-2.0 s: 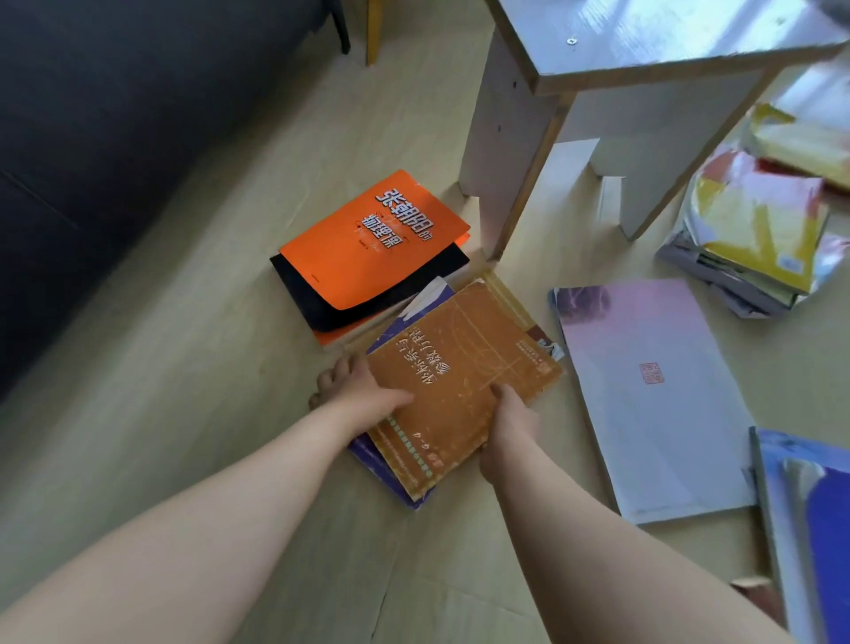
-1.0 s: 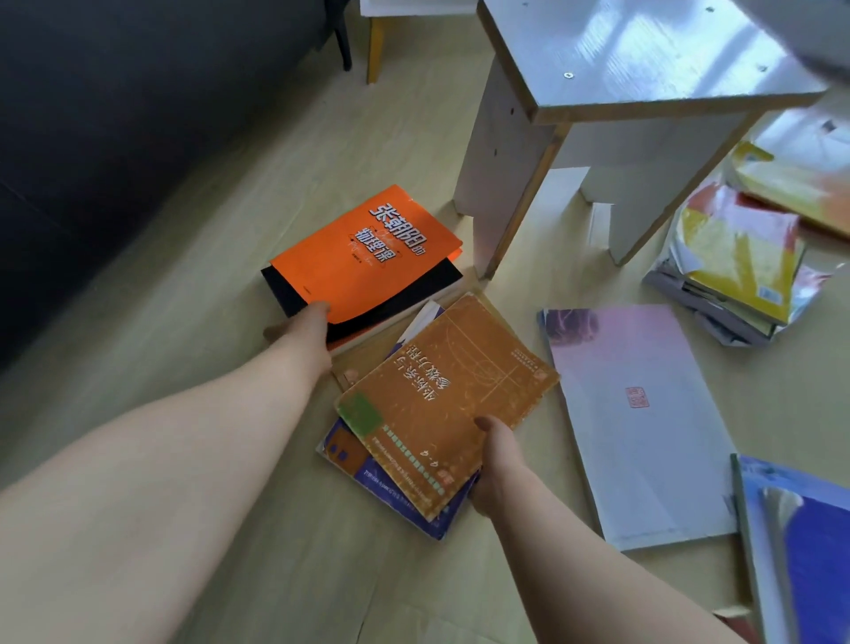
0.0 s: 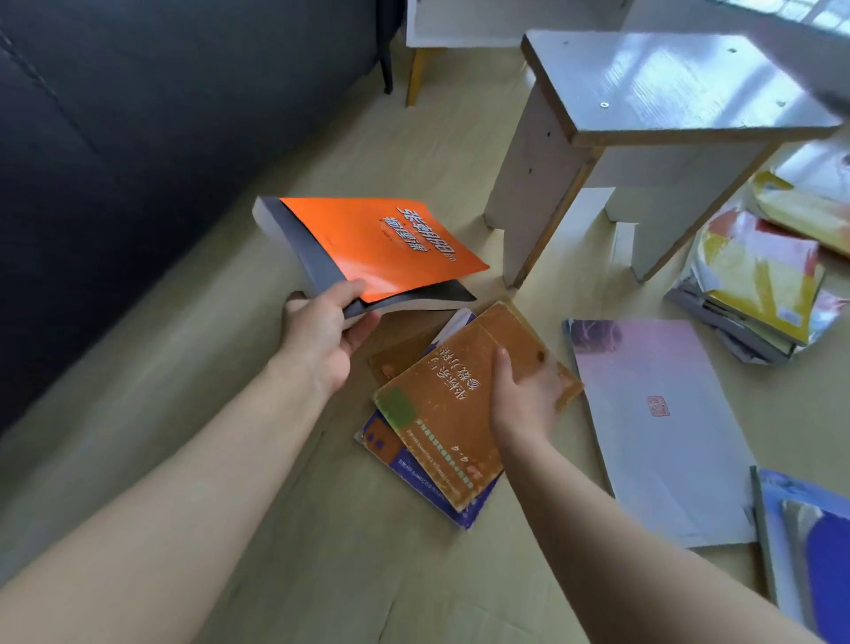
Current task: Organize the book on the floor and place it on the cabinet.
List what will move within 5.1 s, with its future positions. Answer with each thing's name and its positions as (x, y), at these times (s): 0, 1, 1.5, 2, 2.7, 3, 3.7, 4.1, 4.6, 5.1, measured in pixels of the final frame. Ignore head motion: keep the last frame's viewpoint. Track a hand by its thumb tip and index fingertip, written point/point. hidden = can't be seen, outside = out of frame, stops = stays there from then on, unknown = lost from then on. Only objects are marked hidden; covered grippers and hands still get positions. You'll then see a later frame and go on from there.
orange and black physics book: (372, 255) (483, 438) (441, 428) (446, 411) (431, 460) (406, 517) hidden hidden outside outside
stack of brown and purple textbooks: (462, 408) (430, 369) (379, 380) (400, 353) (515, 372) (510, 401) hidden hidden outside outside
left hand: (365, 284)/(346, 288) (407, 398)/(375, 352) (414, 440)/(364, 403) (407, 396)/(368, 366) (391, 415)/(348, 414) (345, 454)/(311, 479) unknown
right hand: (503, 344)/(541, 358) (498, 443)/(511, 442) (477, 425)/(485, 433) (453, 425)/(469, 426) (451, 427)/(464, 452) (437, 475)/(465, 515) unknown

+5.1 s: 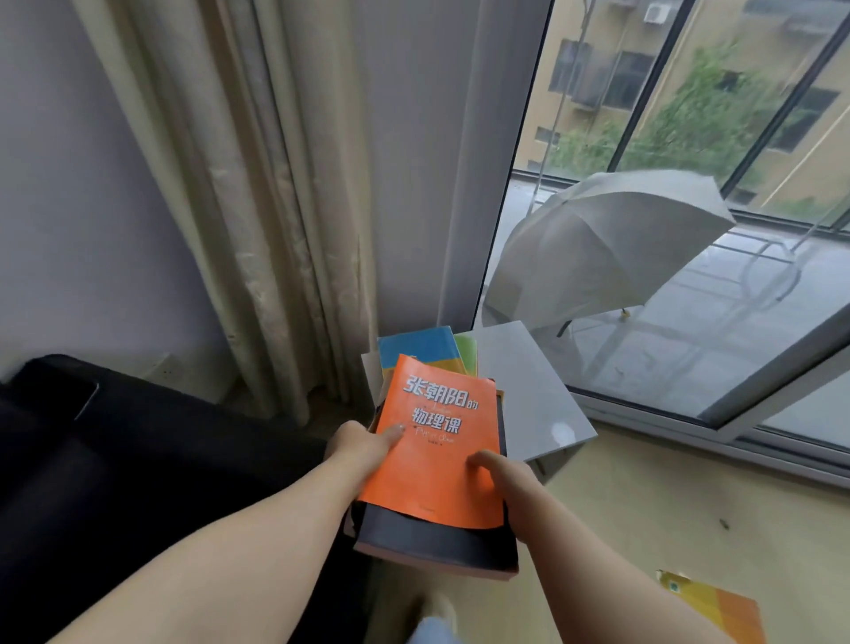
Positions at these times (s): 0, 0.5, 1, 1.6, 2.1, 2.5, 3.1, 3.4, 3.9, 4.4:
orange and black physics book: (438, 461) (438, 375) (435, 379) (434, 374) (434, 374) (434, 374) (434, 374) (434, 374) hidden hidden
stack of brown and purple textbooks: (443, 404) (481, 329) (468, 356) (408, 417) (408, 417) (408, 417) (408, 417) hidden hidden hidden
left hand: (401, 420)/(377, 437) (417, 339)/(390, 353) (424, 351)/(421, 359) (390, 440)/(391, 449) (495, 601)/(501, 620) outside outside unknown
right hand: (465, 459)/(475, 465) (467, 358)/(469, 363) (448, 355)/(448, 361) (422, 466)/(418, 465) outside outside outside unknown

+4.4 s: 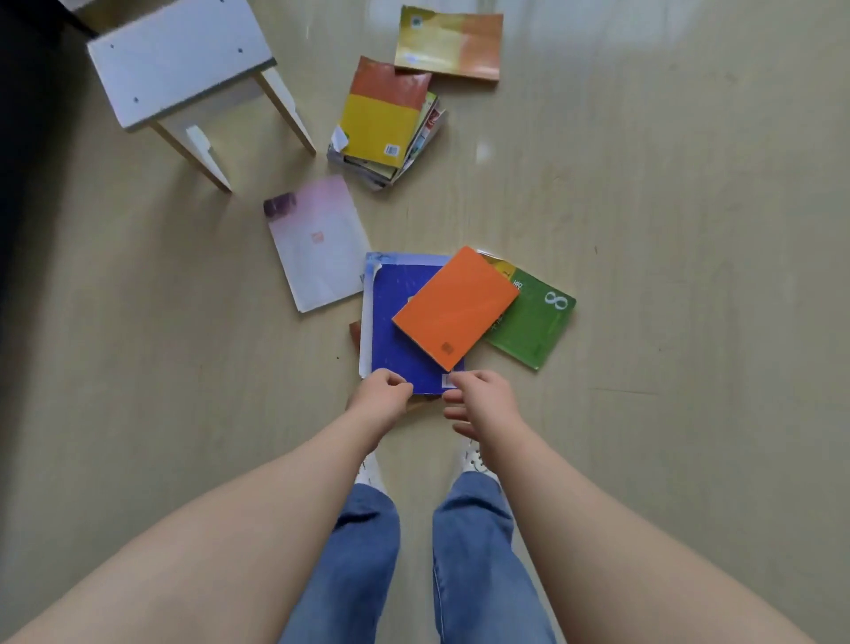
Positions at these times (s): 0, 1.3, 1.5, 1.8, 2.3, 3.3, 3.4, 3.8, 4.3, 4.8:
plain orange book: (454, 308) (444, 307) (425, 289) (402, 290) (412, 328) (394, 311) (396, 310) (394, 309) (407, 294) (408, 295)
dark blue book: (402, 339) (402, 339) (402, 339) (402, 339) (402, 339) (412, 363) (416, 363) (414, 359) (421, 350) (421, 353)
pale blue and white book: (368, 312) (368, 312) (368, 312) (368, 312) (368, 312) (449, 300) (449, 296) (449, 296) (442, 368) (443, 370)
green and yellow English textbook: (529, 313) (529, 313) (529, 313) (529, 313) (529, 313) (529, 313) (529, 313) (529, 313) (510, 306) (513, 307)
left hand: (405, 384)/(410, 387) (411, 304)/(402, 306) (402, 291)/(393, 293) (385, 291)/(389, 296) (399, 326)/(371, 321) (385, 324)/(367, 320) (386, 325)/(368, 320) (386, 322)/(384, 323) (392, 308)/(376, 306) (394, 311)/(383, 309)
right hand: (449, 377)/(449, 382) (459, 301)/(477, 297) (440, 278)/(445, 269) (424, 284)/(420, 281) (436, 324)/(463, 323) (425, 320)/(460, 310) (428, 319)/(464, 312) (431, 316)/(447, 322) (464, 335)/(483, 309) (483, 339)/(487, 301)

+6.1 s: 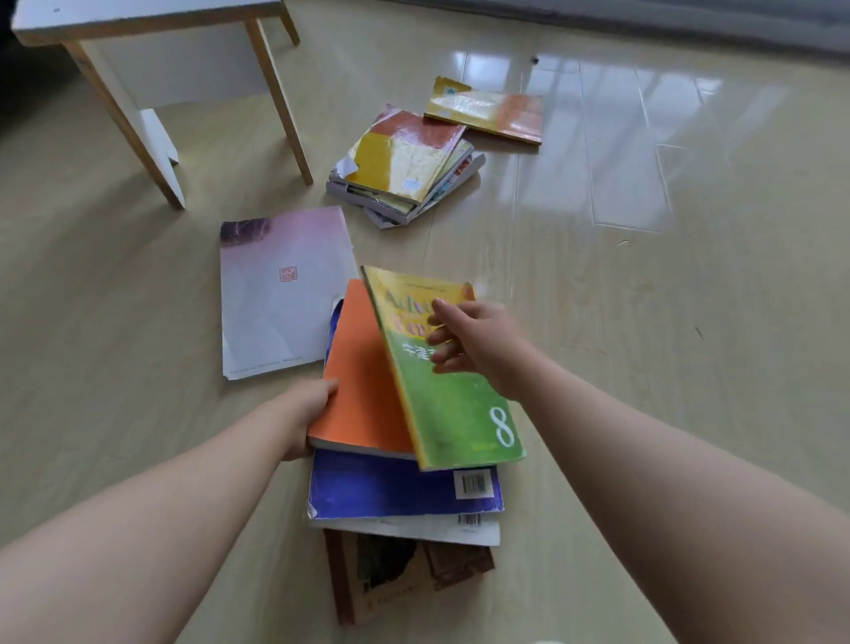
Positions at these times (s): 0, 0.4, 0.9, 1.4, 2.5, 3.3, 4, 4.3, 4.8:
plain orange book: (365, 378) (344, 392) (341, 399) (350, 444) (304, 526) (333, 509) (305, 510) (300, 501) (335, 476)
dark blue book: (398, 481) (403, 491) (397, 492) (417, 534) (393, 614) (410, 612) (389, 607) (389, 592) (428, 549)
pale blue and white book: (432, 530) (432, 529) (424, 534) (444, 577) outside outside outside outside (446, 608)
tan and dark red book: (405, 571) (405, 571) (405, 571) (387, 603) outside outside outside outside (412, 620)
green and yellow English textbook: (445, 372) (428, 374) (427, 374) (440, 404) (397, 461) (426, 461) (394, 451) (390, 439) (413, 408)
left hand: (346, 373)/(359, 396) (360, 385)/(323, 403) (319, 373)/(337, 413) (342, 377)/(327, 425) (362, 462)/(311, 463) (373, 437)/(320, 437) (366, 443)/(340, 454) (361, 444)/(355, 457) (386, 420)/(385, 428)
right hand: (436, 307)/(436, 327) (520, 440)/(520, 448) (464, 493)/(468, 494) (528, 409)/(519, 425) (431, 451)/(458, 465) (453, 437)/(481, 490) (428, 442)/(437, 463) (434, 440)/(430, 463) (456, 403)/(452, 423)

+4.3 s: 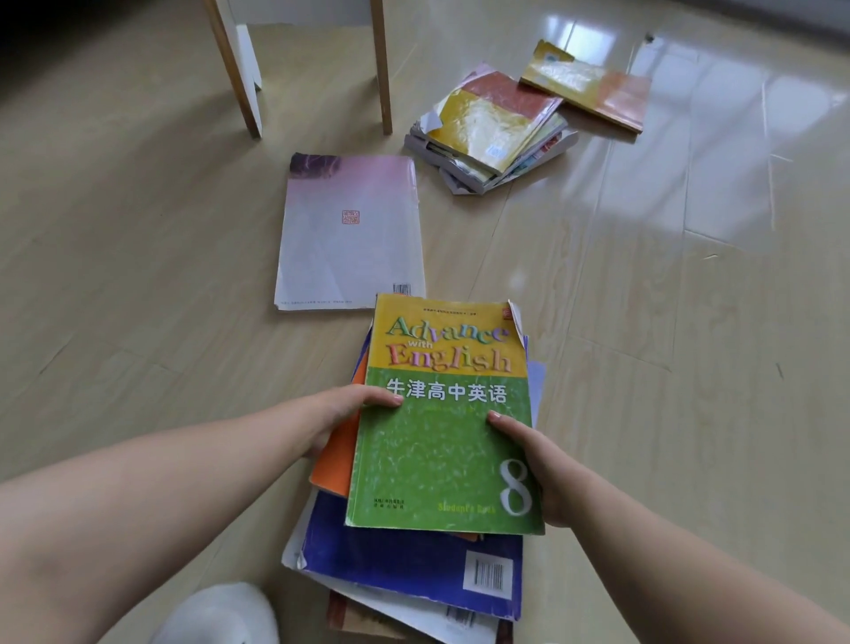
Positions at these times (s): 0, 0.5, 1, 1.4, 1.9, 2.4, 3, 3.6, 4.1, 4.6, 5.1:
plain orange book: (337, 451) (373, 435) (276, 498) hidden hidden hidden hidden outside outside outside outside
dark blue book: (412, 560) (456, 530) outside hidden hidden hidden hidden outside outside outside outside
pale blue and white book: (412, 612) (463, 591) outside hidden hidden hidden hidden outside outside outside outside
tan and dark red book: (369, 620) (443, 606) outside hidden hidden hidden hidden hidden outside outside outside
green and yellow English textbook: (445, 412) (470, 388) (460, 420) hidden hidden hidden hidden outside outside outside outside
left hand: (407, 409)/(397, 421) (435, 391)/(429, 399) (396, 401)/(389, 420) unknown
right hand: (482, 422)/(470, 444) (509, 389)/(499, 408) (520, 425)/(508, 476) unknown

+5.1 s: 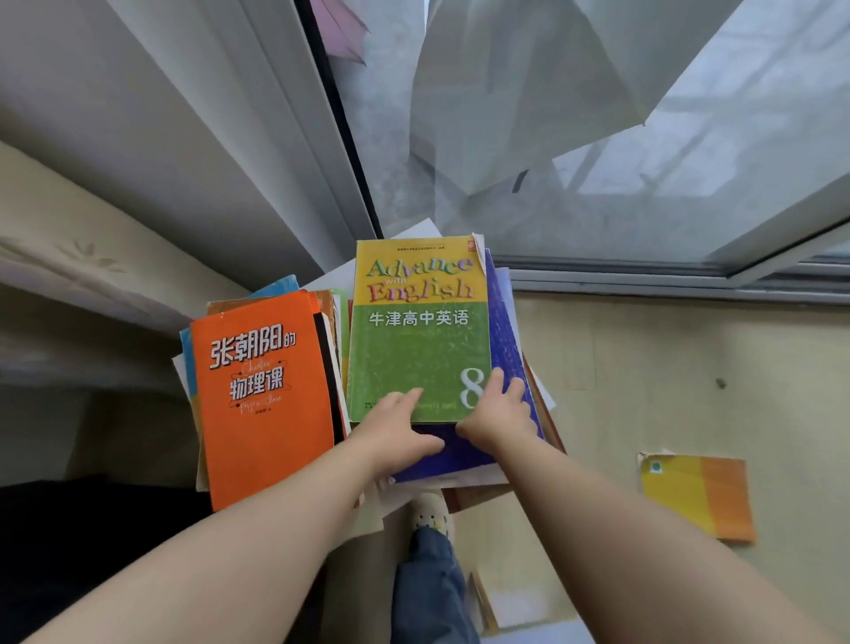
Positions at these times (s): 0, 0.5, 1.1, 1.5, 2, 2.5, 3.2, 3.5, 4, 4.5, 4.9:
plain orange book: (402, 449) (423, 427) (423, 427) (423, 427) hidden hidden hidden hidden hidden hidden hidden
tan and dark red book: (485, 494) (517, 478) (517, 478) (517, 478) hidden hidden hidden hidden hidden hidden hidden
left hand: (440, 437)/(419, 381) (397, 566)/(396, 534) outside outside outside outside outside outside outside outside outside
right hand: (464, 423)/(502, 365) (469, 590)/(480, 596) outside outside outside outside outside outside outside outside outside

